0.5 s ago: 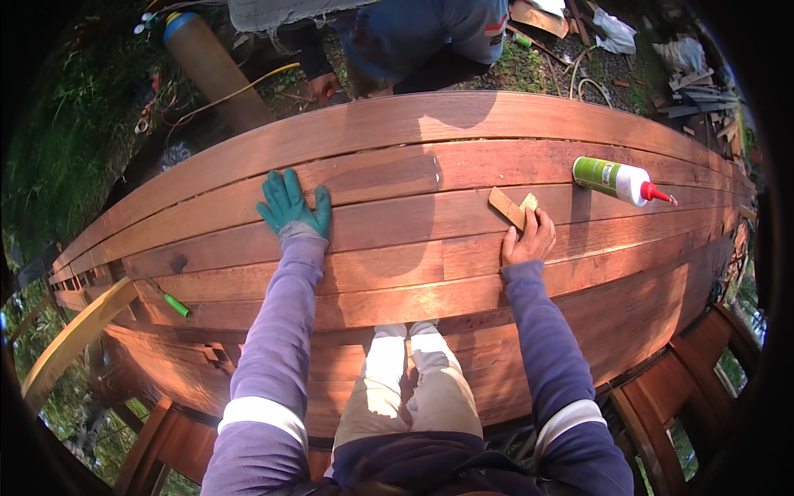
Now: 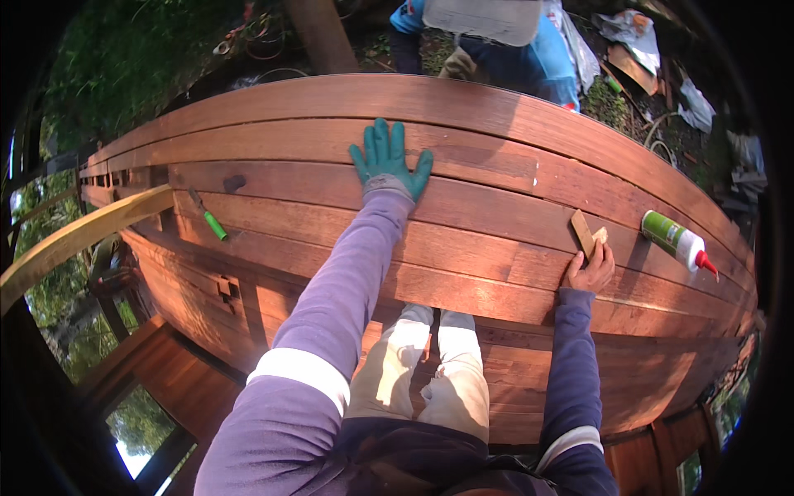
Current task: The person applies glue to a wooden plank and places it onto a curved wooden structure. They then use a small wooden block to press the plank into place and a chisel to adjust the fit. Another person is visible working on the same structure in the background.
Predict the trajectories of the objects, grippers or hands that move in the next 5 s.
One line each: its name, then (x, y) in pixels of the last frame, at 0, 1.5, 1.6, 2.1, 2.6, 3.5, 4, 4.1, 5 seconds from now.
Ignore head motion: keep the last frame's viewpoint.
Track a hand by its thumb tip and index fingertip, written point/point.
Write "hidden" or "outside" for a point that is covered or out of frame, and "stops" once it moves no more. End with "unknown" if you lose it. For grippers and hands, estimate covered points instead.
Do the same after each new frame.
chisel with green handle: (205, 213) (521, 257) (523, 248) (519, 239) (519, 237) (465, 353) (524, 235) stops
left hand: (425, 156)/(396, 125) (448, 213)/(454, 179) (454, 203)/(459, 167) (449, 206)/(457, 170) (450, 208)/(460, 172) unknown
right hand: (582, 252)/(601, 239) (500, 267)/(512, 262) (506, 261)/(515, 257) (502, 256)/(502, 256) (503, 254)/(500, 253) (447, 367)/(451, 367) (507, 258)/(514, 259) stops

